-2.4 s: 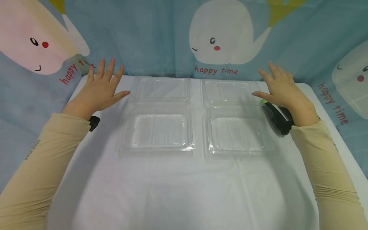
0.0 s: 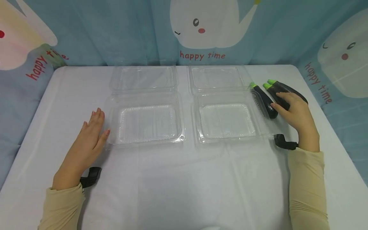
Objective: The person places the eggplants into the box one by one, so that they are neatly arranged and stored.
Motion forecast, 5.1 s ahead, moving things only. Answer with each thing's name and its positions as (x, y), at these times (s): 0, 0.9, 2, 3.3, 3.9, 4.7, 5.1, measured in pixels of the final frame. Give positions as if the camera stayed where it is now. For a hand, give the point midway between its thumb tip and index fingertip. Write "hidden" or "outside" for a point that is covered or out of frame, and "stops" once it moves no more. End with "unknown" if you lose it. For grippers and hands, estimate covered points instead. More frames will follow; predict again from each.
dark eggplant with green stem: (265, 102) (265, 102) (266, 100) (265, 84) (247, 81) (216, 86) (200, 91)

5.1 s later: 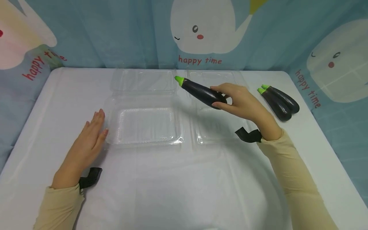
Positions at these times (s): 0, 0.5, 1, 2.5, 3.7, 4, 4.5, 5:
dark eggplant with green stem: (202, 93) (186, 99) (173, 105) (146, 130) (147, 133) stops
right hand: (210, 98) (193, 102) (180, 107) (148, 129) (152, 130) (153, 127) (159, 121) (175, 116)

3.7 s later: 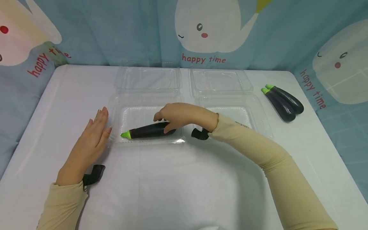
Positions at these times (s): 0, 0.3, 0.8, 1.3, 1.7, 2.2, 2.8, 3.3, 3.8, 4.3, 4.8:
right hand: (155, 128) (156, 125) (162, 120) (179, 115) (201, 114) (228, 109) (242, 103) (259, 95) (270, 93) (278, 91) (283, 91)

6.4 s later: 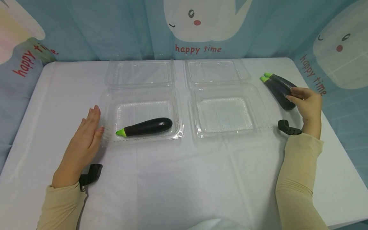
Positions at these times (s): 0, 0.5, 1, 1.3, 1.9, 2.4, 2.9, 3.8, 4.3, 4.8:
dark eggplant with green stem: (279, 93) (278, 93) (277, 92) (277, 91) (278, 86) (280, 81) (281, 75) (276, 70) (273, 68) (263, 68)
right hand: (289, 92) (286, 93) (284, 93) (283, 92) (284, 88) (287, 85) (289, 80) (282, 76) (281, 75) (271, 74)

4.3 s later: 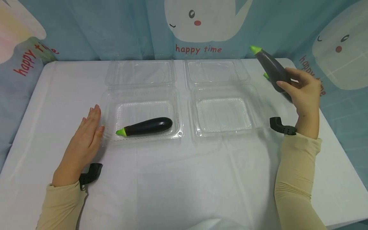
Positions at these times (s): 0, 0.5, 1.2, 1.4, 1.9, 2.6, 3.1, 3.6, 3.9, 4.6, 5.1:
dark eggplant with green stem: (273, 68) (263, 68) (257, 68) (254, 70) (236, 71) (220, 71) (209, 75) (198, 77) (188, 79) (166, 85) (155, 92)
right hand: (280, 75) (270, 75) (266, 75) (262, 76) (249, 76) (233, 76) (223, 79) (212, 81) (203, 83) (180, 86) (166, 91)

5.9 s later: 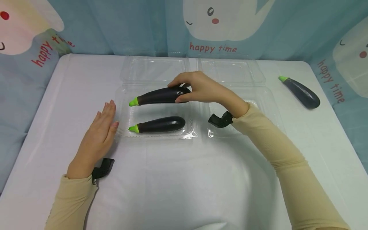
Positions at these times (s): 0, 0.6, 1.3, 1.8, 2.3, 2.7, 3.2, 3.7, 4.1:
dark eggplant with green stem: (161, 96) (159, 102) (157, 106) (157, 108) (158, 111) stops
right hand: (169, 94) (165, 100) (161, 103) (160, 105) (162, 108) (163, 105) (177, 84) (189, 70) (189, 69)

